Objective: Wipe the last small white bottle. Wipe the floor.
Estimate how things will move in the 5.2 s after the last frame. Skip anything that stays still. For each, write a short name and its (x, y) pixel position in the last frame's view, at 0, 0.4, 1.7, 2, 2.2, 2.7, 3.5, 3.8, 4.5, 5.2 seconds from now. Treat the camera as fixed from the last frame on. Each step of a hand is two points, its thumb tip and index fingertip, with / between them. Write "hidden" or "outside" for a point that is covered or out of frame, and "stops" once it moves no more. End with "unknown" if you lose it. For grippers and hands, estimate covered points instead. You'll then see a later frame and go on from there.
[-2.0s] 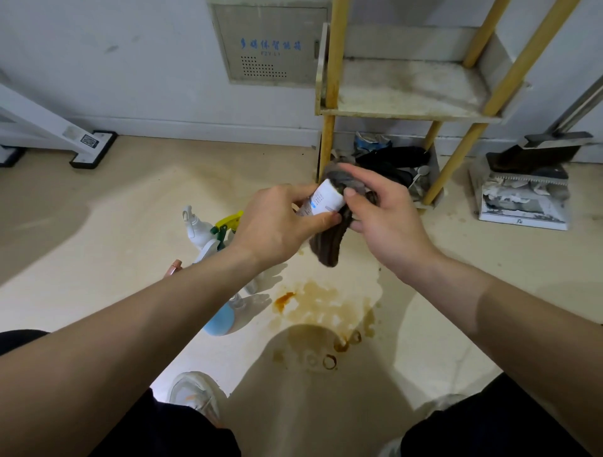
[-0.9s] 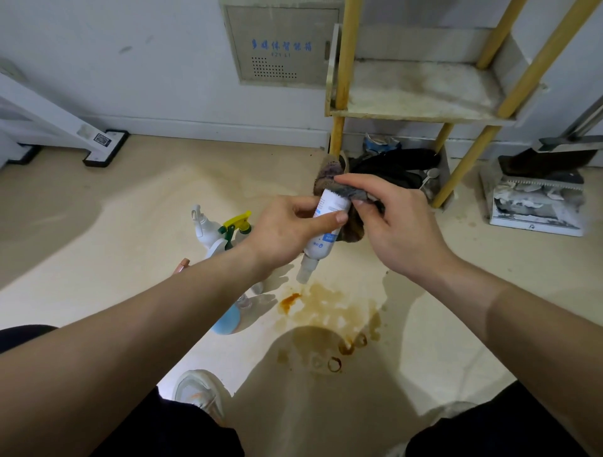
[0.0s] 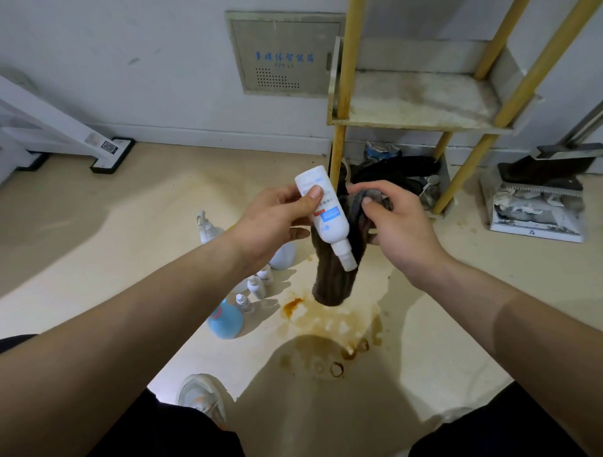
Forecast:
dark grey-brown cloth: (334, 264) (341, 260) (300, 318) (323, 305) (326, 319) (349, 330) (328, 308) (373, 322) (350, 281) (320, 311)
small white bottle with blue label: (326, 213) (305, 232) (239, 344) (247, 338) (255, 328) (259, 326) (266, 319) (270, 318) (253, 332) (253, 329)
left hand: (318, 192)/(326, 200) (296, 240)/(281, 225) (244, 345)/(241, 342) (253, 338)/(250, 332) (262, 328)/(259, 328) (267, 327)/(261, 319) (275, 322)/(268, 312) (276, 322)/(271, 312) (260, 332)/(253, 325) (260, 332)/(254, 324)
right hand: (367, 199)/(348, 191) (360, 205)/(342, 201) (292, 285)/(286, 287) (303, 289)/(311, 286) (302, 306)/(314, 301) (346, 317)/(347, 315) (345, 325)/(341, 307) (354, 356)/(373, 338) (333, 290)/(351, 281) (297, 338)/(285, 319)

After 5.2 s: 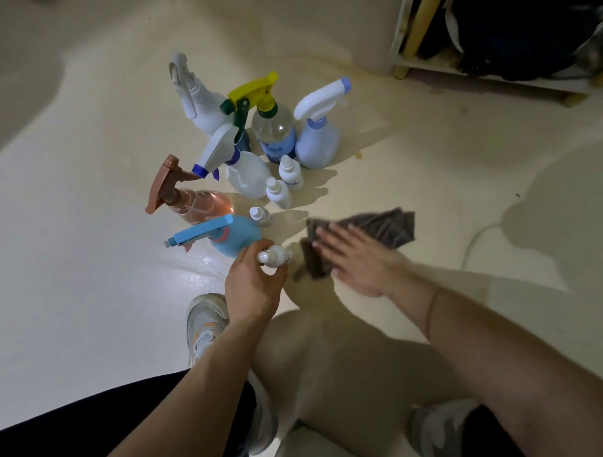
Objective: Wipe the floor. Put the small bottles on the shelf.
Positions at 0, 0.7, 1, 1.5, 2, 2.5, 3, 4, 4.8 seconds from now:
dark grey-brown cloth: (367, 234) (416, 316) (397, 275) (339, 310) (349, 288) (319, 209) (305, 196) (429, 195) hidden
small white bottle with blue label: (274, 256) (311, 250) (322, 263) (302, 271) (275, 275) (281, 251) (275, 224) (402, 165) hidden
pair of small white bottles: (285, 183) (285, 183) (285, 183) (285, 183) (285, 183) (285, 183) (282, 182) (410, 152) hidden
small clear bottle: (261, 217) (261, 217) (261, 217) (261, 217) (261, 217) (261, 217) (257, 210) (383, 146) hidden
left hand: (285, 260)/(276, 250) (315, 256)/(308, 241) (321, 265)/(315, 250) (306, 269)/(299, 255) (289, 272)/(278, 261) (299, 249)/(282, 233) (284, 225)/(282, 223) (401, 177)/(392, 160) unknown
right hand: (333, 266)/(318, 239) (369, 314)/(388, 288) (399, 293)/(402, 261) (325, 339)/(345, 297) (348, 304)/(344, 295) (305, 179)/(325, 188) (277, 205)/(277, 172) (402, 169)/(398, 162) unknown

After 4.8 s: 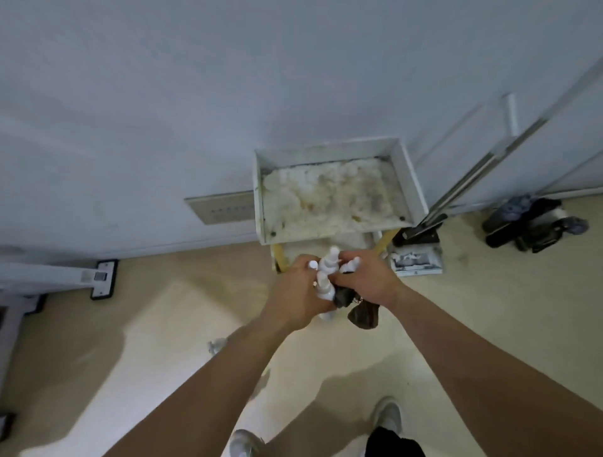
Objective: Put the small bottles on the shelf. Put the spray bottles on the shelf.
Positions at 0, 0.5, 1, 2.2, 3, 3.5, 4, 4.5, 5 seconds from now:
dark grey-brown cloth: (360, 311) (393, 185) (400, 174) (359, 301) (281, 318) (259, 323) (264, 329) (270, 335) (276, 341)
small white bottle with blue label: (324, 286) (360, 173) (368, 174) (376, 177) stops
pair of small white bottles: (339, 263) (373, 156) (377, 156) (384, 158) stops
small clear bottle: (314, 267) (354, 147) (363, 152) (352, 162) stops
left hand: (332, 302)/(331, 286) (379, 171)/(361, 155) (376, 163)/(369, 152) (286, 291)/(277, 275) (234, 401)/(216, 392) (236, 403)/(229, 395) (231, 390)/(226, 388) (229, 389)/(222, 387) (229, 395)/(225, 391)
right hand: (330, 278)/(333, 277) (371, 155)/(369, 156) (378, 149)/(375, 145) (326, 273)/(328, 266) (262, 347)/(246, 338) (255, 341)/(233, 334) (250, 341)/(237, 336) (264, 342)/(238, 334) (258, 340)/(238, 323)

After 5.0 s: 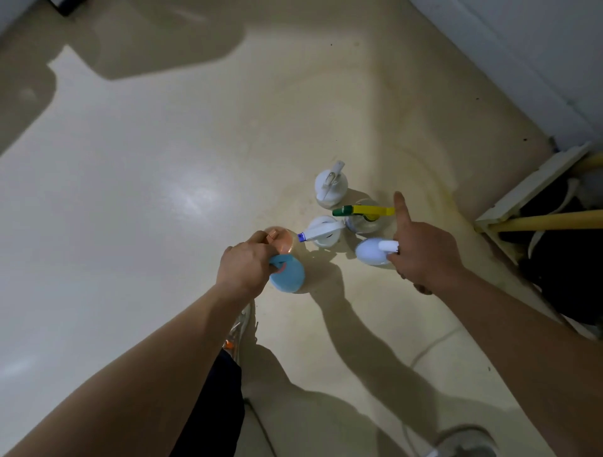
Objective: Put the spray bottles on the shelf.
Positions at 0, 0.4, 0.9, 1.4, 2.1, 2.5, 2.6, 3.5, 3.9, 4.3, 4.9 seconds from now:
dark grey-brown cloth: (423, 288) (380, 271) (435, 319) hidden hidden hidden hidden hidden hidden hidden (513, 267)
blue spray bottle with pink trigger: (286, 272) (287, 290) (292, 309) hidden hidden hidden hidden hidden hidden hidden hidden
copper-pink spray bottle: (279, 239) (281, 259) (283, 266) hidden hidden hidden hidden hidden hidden hidden hidden
clear spray bottle with yellow-green head: (364, 215) (357, 217) (392, 248) hidden hidden hidden hidden hidden hidden hidden hidden
lavender spray bottle with white head: (374, 251) (353, 248) (390, 283) outside hidden hidden hidden hidden hidden hidden hidden
left hand: (281, 261)/(281, 248) (280, 279)/(279, 264) (283, 301)/(283, 285) unknown
right hand: (394, 250)/(401, 191) (360, 233)/(362, 204) (410, 272)/(409, 245) unknown

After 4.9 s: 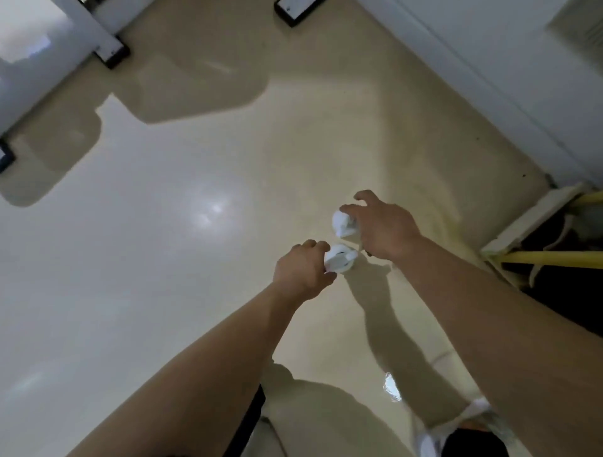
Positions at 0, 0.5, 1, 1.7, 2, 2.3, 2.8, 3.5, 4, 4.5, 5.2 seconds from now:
dark grey-brown cloth: (472, 311) (414, 270) hidden hidden hidden hidden hidden hidden hidden hidden hidden
white spray bottle with blue nozzle: (339, 258) (346, 266) outside hidden hidden hidden hidden hidden hidden hidden hidden
all-white spray bottle: (345, 223) (388, 236) hidden hidden hidden hidden hidden hidden hidden hidden hidden
left hand: (333, 272)/(325, 248) (336, 263)/(334, 267) unknown
right hand: (372, 241)/(344, 207) (405, 225)/(408, 231) unknown

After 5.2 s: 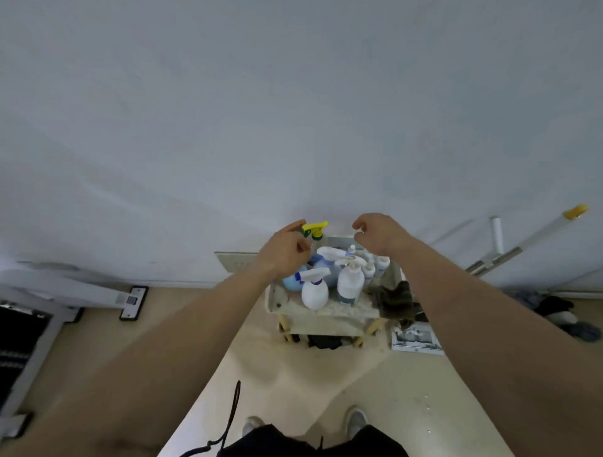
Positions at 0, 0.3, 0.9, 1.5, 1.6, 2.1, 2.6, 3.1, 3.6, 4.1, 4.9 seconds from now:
blue spray bottle with pink trigger: (293, 282) (293, 282) (293, 282) (293, 282) (293, 282) (293, 282) (293, 282) (293, 282) (293, 282) (291, 268) (288, 270)
left hand: (306, 253)/(306, 258) (276, 231)/(275, 231) (298, 217)/(288, 215) (280, 230)/(292, 221) (283, 228)/(287, 222) (276, 228)/(274, 228) (278, 229)/(273, 228) (285, 231)/(275, 231) (287, 232)/(286, 231) (289, 251)/(293, 246) (287, 257)/(285, 243)
right hand: (358, 234)/(354, 226) (332, 223)/(327, 214) (314, 233)/(309, 227) (320, 229)/(312, 229) (318, 229)/(314, 228) (319, 228)/(315, 227) (322, 226)/(316, 225) (322, 229)/(317, 226) (324, 227)/(325, 217) (328, 248)/(331, 247) (325, 250)/(319, 237)

